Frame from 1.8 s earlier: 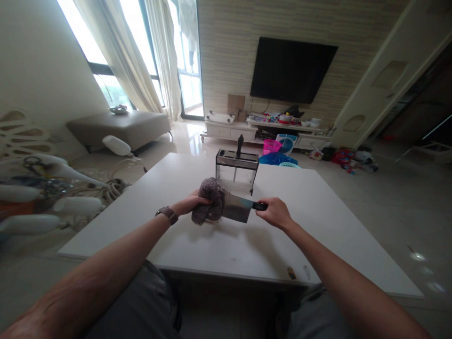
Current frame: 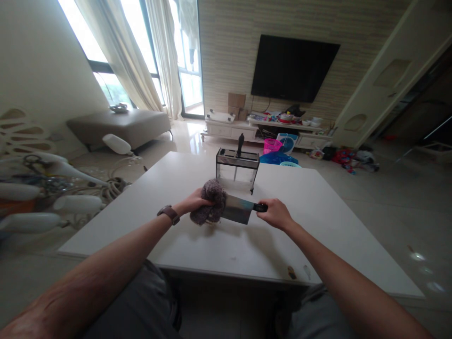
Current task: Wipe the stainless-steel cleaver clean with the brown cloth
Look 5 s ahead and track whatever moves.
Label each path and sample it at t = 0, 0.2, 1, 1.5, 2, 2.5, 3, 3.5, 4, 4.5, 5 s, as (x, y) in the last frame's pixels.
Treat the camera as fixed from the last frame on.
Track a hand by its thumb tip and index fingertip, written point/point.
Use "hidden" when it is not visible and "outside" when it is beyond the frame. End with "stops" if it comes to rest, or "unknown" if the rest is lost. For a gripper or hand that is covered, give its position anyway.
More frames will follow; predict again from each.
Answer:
stainless-steel cleaver with black handle: (236, 208) (236, 207) (235, 203) (235, 216) (233, 235) (231, 250) (225, 255) (219, 257) (222, 256) (233, 238) (233, 233)
brown cloth: (210, 202) (210, 201) (208, 192) (203, 205) (203, 230) (217, 238) (219, 237) (220, 236) (219, 236) (212, 230) (205, 224)
left hand: (216, 203)/(219, 193) (216, 202)/(217, 192) (212, 190)/(209, 184) (208, 205)/(213, 197) (207, 234)/(215, 228) (221, 242)/(228, 235) (226, 240)/(232, 232) (226, 238)/(232, 230) (224, 240)/(231, 231) (215, 234)/(224, 223) (209, 226)/(219, 216)
right hand: (259, 212)/(257, 211) (260, 212)/(256, 209) (259, 210)/(256, 210) (261, 216)/(257, 214) (260, 226)/(255, 224) (254, 232)/(252, 232) (246, 234)/(248, 233) (242, 235)/(247, 232) (245, 237)/(247, 232) (253, 232)/(255, 229) (257, 229)/(260, 226)

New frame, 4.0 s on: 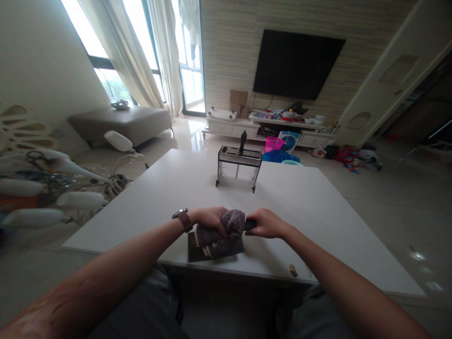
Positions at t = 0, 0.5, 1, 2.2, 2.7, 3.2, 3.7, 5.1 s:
stainless-steel cleaver with black handle: (225, 253) (235, 236) (235, 230) (242, 187) (241, 183) (237, 185) (235, 180) (225, 204)
brown cloth: (221, 234) (214, 227) (208, 221) (208, 192) (209, 192) (210, 192) (217, 192) hidden
left hand: (226, 238)/(233, 228) (217, 232)/(227, 221) (212, 223)/(222, 213) (212, 191)/(211, 185) (213, 191)/(212, 185) (215, 189)/(213, 185) (221, 189)/(220, 185) unknown
right hand: (247, 234)/(249, 230) (255, 230)/(257, 227) (259, 227)/(263, 224) (262, 202)/(268, 207) (260, 201)/(266, 206) (255, 203)/(261, 209) (250, 201)/(255, 206) (248, 217)/(251, 218)

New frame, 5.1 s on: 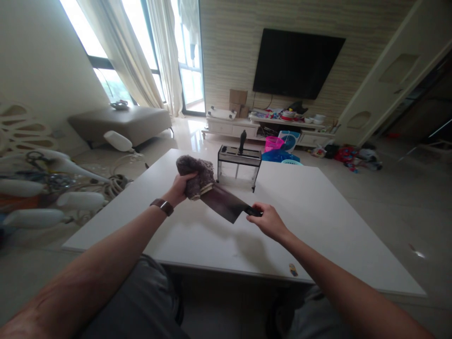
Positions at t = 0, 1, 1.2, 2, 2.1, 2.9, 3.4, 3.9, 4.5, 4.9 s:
stainless-steel cleaver with black handle: (225, 203) (232, 209) (232, 209) (233, 210) (233, 210) (231, 187) (230, 179) (230, 179) (232, 176) (233, 175)
brown cloth: hidden (210, 196) (210, 196) (210, 197) (210, 196) (208, 181) (222, 194) (216, 186) (227, 197) (226, 194)
right hand: (248, 217)/(251, 218) (255, 218)/(256, 219) (255, 218)/(256, 219) (254, 218)/(255, 219) (253, 217)/(255, 219) (244, 206)/(249, 210) (237, 209)/(242, 211) (240, 208)/(243, 210) (238, 208)/(242, 210) (242, 204)/(245, 206)

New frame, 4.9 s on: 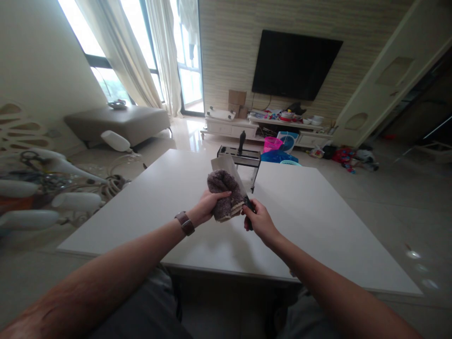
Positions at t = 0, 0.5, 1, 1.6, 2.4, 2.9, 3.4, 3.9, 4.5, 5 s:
left hand: (233, 194)/(230, 188) (228, 195)/(224, 186) (228, 195)/(225, 188) (229, 195)/(225, 188) (228, 196)/(226, 190) (231, 198)/(228, 192) (232, 198)/(229, 192) (233, 198)/(230, 192) (223, 198)/(222, 188) (232, 197)/(231, 193)

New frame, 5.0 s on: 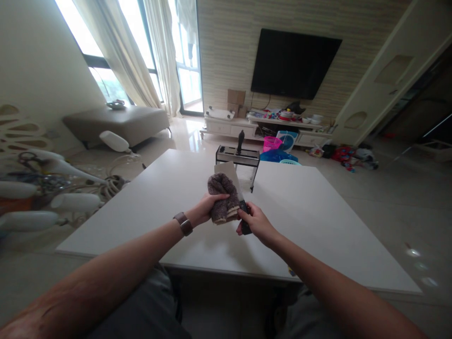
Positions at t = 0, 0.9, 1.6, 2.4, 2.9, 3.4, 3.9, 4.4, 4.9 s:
stainless-steel cleaver with black handle: (233, 179) (229, 180) (231, 191) (237, 203) (239, 201) (238, 201) (239, 212) (240, 227) (234, 237)
brown cloth: (224, 199) (215, 190) (201, 182) (210, 197) (211, 196) (207, 197) (207, 210) (212, 229) (214, 228)
left hand: (231, 197)/(230, 193) (222, 190)/(219, 184) (208, 182)/(203, 176) (216, 199)/(217, 189) (218, 199)/(219, 188) (212, 201)/(217, 188) (211, 214)/(221, 202) (213, 234)/(223, 224) (216, 235)/(227, 223)
right hand: (236, 209)/(241, 209) (236, 210)/(239, 210) (252, 209)/(253, 208) (260, 210)/(259, 210) (260, 207)/(259, 203) (266, 203)/(261, 199) (271, 208)/(261, 203) (268, 216)/(256, 213) (260, 223)/(252, 221)

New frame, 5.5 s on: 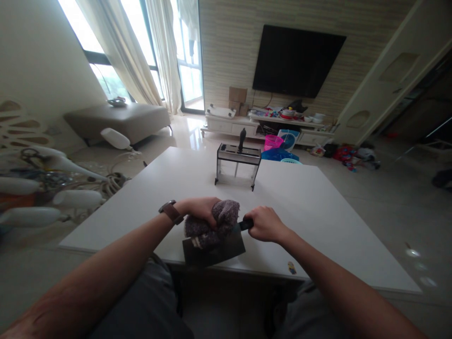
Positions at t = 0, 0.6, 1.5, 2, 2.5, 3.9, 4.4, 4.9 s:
stainless-steel cleaver with black handle: (222, 248) (217, 253) (221, 250) (217, 255) (231, 230) (226, 246) (237, 228) (237, 217)
brown cloth: (214, 222) (218, 222) (213, 222) (220, 234) (211, 221) (222, 229) (203, 224) (206, 210)
left hand: (216, 231)/(228, 217) (221, 232)/(231, 218) (217, 232)/(226, 222) (226, 240)/(232, 232) (217, 226)/(221, 220) (227, 231)/(227, 227) (208, 226)/(212, 222) (213, 209)/(219, 199)
right hand: (255, 229)/(249, 228) (255, 232)/(248, 230) (256, 232)/(250, 231) (252, 228)/(249, 227) (264, 219)/(256, 217) (257, 223)/(253, 212) (272, 219)/(268, 209) (267, 216)/(268, 205)

